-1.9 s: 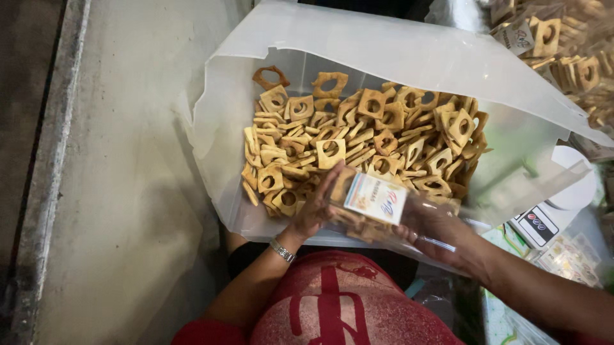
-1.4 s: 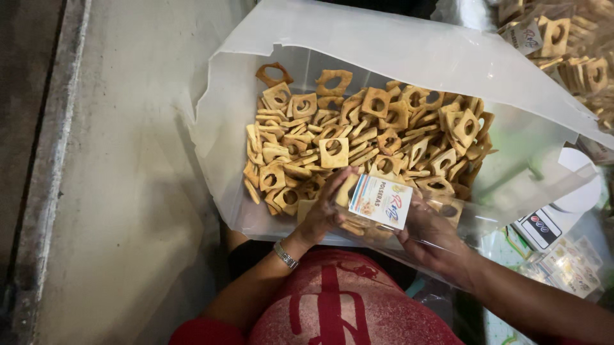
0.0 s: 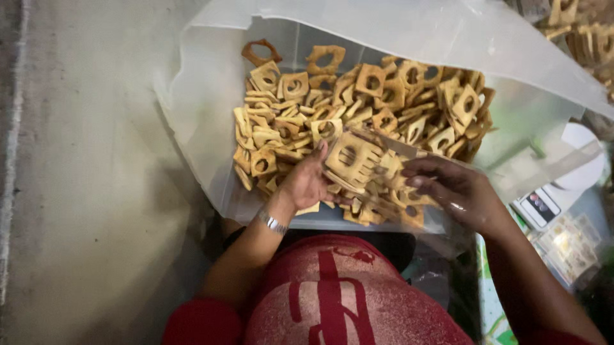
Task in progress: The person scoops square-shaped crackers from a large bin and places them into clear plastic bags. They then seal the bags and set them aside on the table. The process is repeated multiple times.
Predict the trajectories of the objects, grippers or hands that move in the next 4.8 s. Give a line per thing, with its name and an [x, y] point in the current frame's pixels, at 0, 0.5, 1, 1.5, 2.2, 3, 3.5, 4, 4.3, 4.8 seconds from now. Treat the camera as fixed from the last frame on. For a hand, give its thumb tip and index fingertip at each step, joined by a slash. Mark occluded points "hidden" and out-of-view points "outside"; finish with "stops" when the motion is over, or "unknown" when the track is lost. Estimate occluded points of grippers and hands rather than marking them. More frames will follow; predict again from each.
clear labeled plastic bag of crackers: [374, 172] [362, 180] [293, 124] [327, 155] [280, 132] [337, 147] [365, 184] [371, 185] [371, 203] [366, 210]
square cracker with hole: hidden hidden [370, 225] [439, 142] [389, 155] [431, 140] [359, 190] hidden hidden hidden
left hand: [316, 144]/[346, 149] [311, 150]/[345, 149] [215, 139]/[267, 114] [266, 143]/[291, 124] [219, 140]/[258, 123] [282, 145]/[296, 124] [312, 156]/[333, 139] [334, 195]/[330, 141] [337, 197]/[356, 162] [337, 231]/[351, 159]
right hand: [421, 182]/[410, 170] [517, 212]/[477, 199] [378, 218]/[377, 203] [442, 165]/[444, 146] [410, 135]/[407, 125] [460, 142]/[456, 124] [381, 203]/[378, 195] [393, 181]/[390, 182] [381, 247]/[371, 207] [359, 241]/[341, 207]

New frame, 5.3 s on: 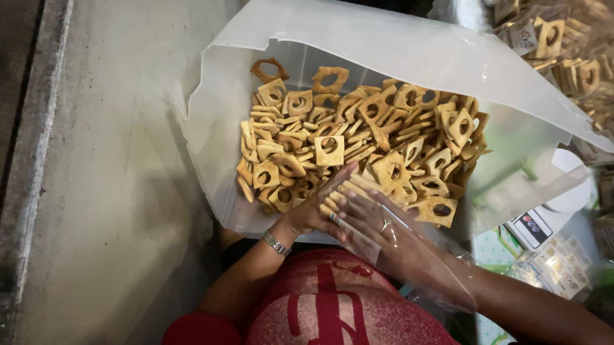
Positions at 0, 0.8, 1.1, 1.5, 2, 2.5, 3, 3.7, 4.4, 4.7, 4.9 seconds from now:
clear labeled plastic bag of crackers: [369, 218] [310, 206] [295, 211] [304, 168] [367, 213] [372, 228] [365, 218] [364, 220] [308, 154] [307, 185] [312, 170]
golden square cracker with hole: hidden hidden hidden [489, 139] [361, 216] [347, 221] [339, 214] [332, 218] [267, 178] [270, 188] [269, 181]
left hand: [342, 241]/[356, 168] [276, 205]/[303, 151] [258, 180]/[278, 151] [270, 205]/[261, 136] [335, 252]/[326, 161] [328, 252]/[339, 165] [330, 195]/[353, 176] [329, 200]/[349, 173] [240, 158]/[278, 133] [244, 158]/[291, 132] [241, 151]/[291, 130]
right hand: [357, 239]/[338, 211] [370, 140]/[356, 141] [293, 159]/[287, 146] [475, 157]/[485, 135] [383, 220]/[370, 210] [373, 231]/[372, 228] [371, 250]/[367, 248] [375, 249]/[349, 229] [349, 113]/[342, 110] [310, 127]/[312, 116] [329, 122]/[327, 115]

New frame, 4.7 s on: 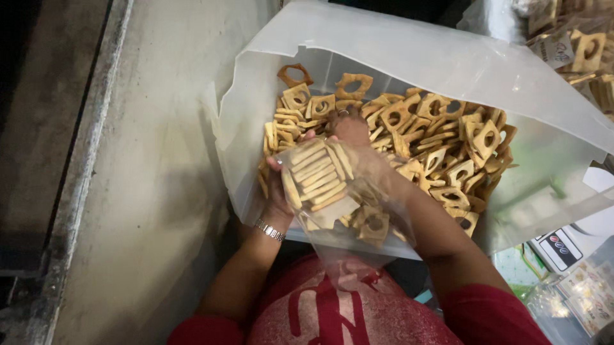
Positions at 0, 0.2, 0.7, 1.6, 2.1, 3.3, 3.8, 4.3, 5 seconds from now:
clear labeled plastic bag of crackers: [326, 187] [331, 173] [335, 184] [367, 210] [345, 201] [357, 195] [356, 195] [311, 168] [299, 144]
square cracker with hole: hidden hidden [427, 216] [359, 213] [385, 230] [360, 214] [350, 210] [409, 179] hidden
left hand: [268, 158]/[313, 136] [265, 152]/[313, 134] [295, 189]/[310, 135] [325, 168]/[342, 158] [308, 178]/[335, 163] [309, 174]/[331, 156] [298, 171]/[327, 160] [243, 171]/[284, 153] [231, 149]/[285, 141]
right hand: [331, 132]/[334, 121] [350, 128]/[349, 121] [463, 234]/[456, 205] [379, 217]/[373, 204] [420, 236]/[412, 216] [348, 212]/[347, 212] [373, 216]/[375, 220] [432, 173]/[429, 170] [373, 143]/[373, 135]

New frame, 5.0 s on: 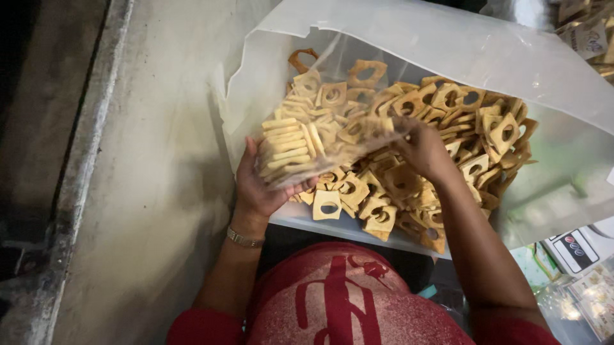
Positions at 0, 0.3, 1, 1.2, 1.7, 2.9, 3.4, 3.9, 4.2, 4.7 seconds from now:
clear labeled plastic bag of crackers: [312, 134] [312, 129] [310, 127] [306, 127] [309, 127] [322, 129] [324, 130] [324, 131] [327, 130] [332, 135]
square cracker with hole: hidden hidden hidden hidden hidden [338, 182] [362, 168] [356, 169] [357, 168] [521, 133]
left hand: [244, 136]/[297, 130] [241, 126]/[299, 122] [238, 119]/[292, 116] [235, 119]/[292, 117] [241, 120]/[297, 118] [258, 122]/[307, 124] [258, 123]/[306, 121] [258, 123]/[308, 125] [258, 125]/[307, 126] [262, 124]/[306, 120]
right hand: [387, 137]/[387, 130] [371, 164]/[371, 152] [295, 180]/[284, 164] [320, 171]/[317, 172] [353, 163]/[351, 161] [338, 177]/[341, 165] [366, 166]/[367, 147] [364, 168]/[363, 152] [365, 167]/[364, 151] [531, 144]/[540, 113]

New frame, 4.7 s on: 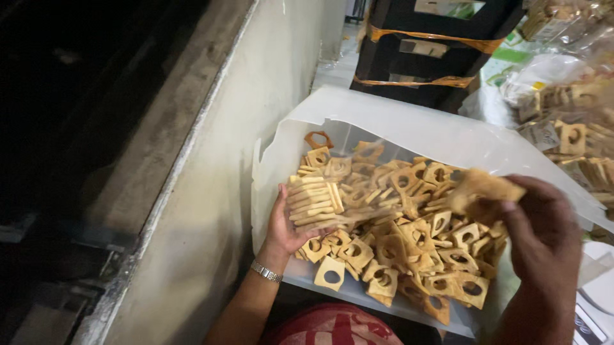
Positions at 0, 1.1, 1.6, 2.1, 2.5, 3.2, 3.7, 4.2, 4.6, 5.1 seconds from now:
clear labeled plastic bag of crackers: [336, 196] [380, 262] [385, 262] [389, 259] [380, 242] [351, 249] [306, 235] [310, 219] [305, 216] [304, 217]
square cracker with hole: [483, 195] [368, 260] [365, 258] [366, 255] hidden hidden hidden hidden hidden hidden
left hand: [278, 186]/[315, 184] [337, 216]/[355, 216] [365, 234]/[371, 219] [373, 248]/[379, 218] [342, 228]/[363, 220] [310, 233]/[340, 221] [274, 231]/[303, 219] [318, 243]/[310, 219] [289, 241]/[301, 211] [265, 220]/[306, 207]
right hand: [490, 202]/[493, 179] [387, 268]/[384, 243] [382, 276]/[387, 268] [380, 283]/[386, 280] [442, 297]/[421, 287] [357, 269]/[368, 221] [431, 238]/[425, 219] [403, 251]/[412, 232] [435, 253]/[445, 227] [399, 250]/[415, 223]

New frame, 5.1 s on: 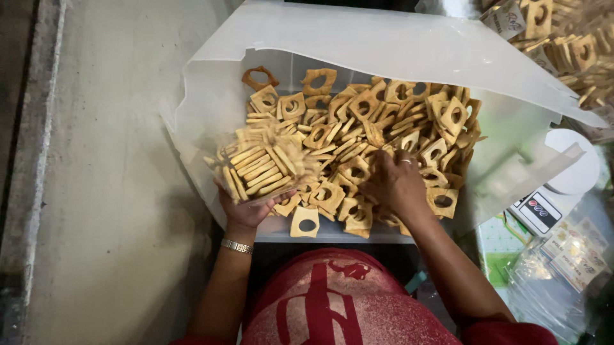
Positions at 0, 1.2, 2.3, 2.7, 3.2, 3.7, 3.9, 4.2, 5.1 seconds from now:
clear labeled plastic bag of crackers: [257, 167] [250, 160] [253, 161] [240, 162] [234, 170] [242, 163] [254, 163] [249, 160] [244, 152]
small stack of square crackers: [382, 158] [391, 164] [376, 170] [369, 142] [310, 126] [401, 158] [417, 148] [402, 153] [384, 166]
left hand: [212, 178]/[258, 154] [223, 168]/[268, 155] [221, 171]/[264, 155] [198, 167]/[261, 138] [195, 171]/[253, 140] [200, 170]/[263, 140] [215, 168]/[266, 149] [213, 168]/[265, 151] [207, 168]/[256, 145]
right hand: [365, 182]/[380, 151] [393, 183]/[385, 165] [362, 180]/[388, 138] [358, 164]/[368, 108] [308, 147]/[312, 111] [407, 145]/[392, 135] [420, 144]/[407, 134] [391, 173]/[402, 129] [377, 192]/[383, 142]

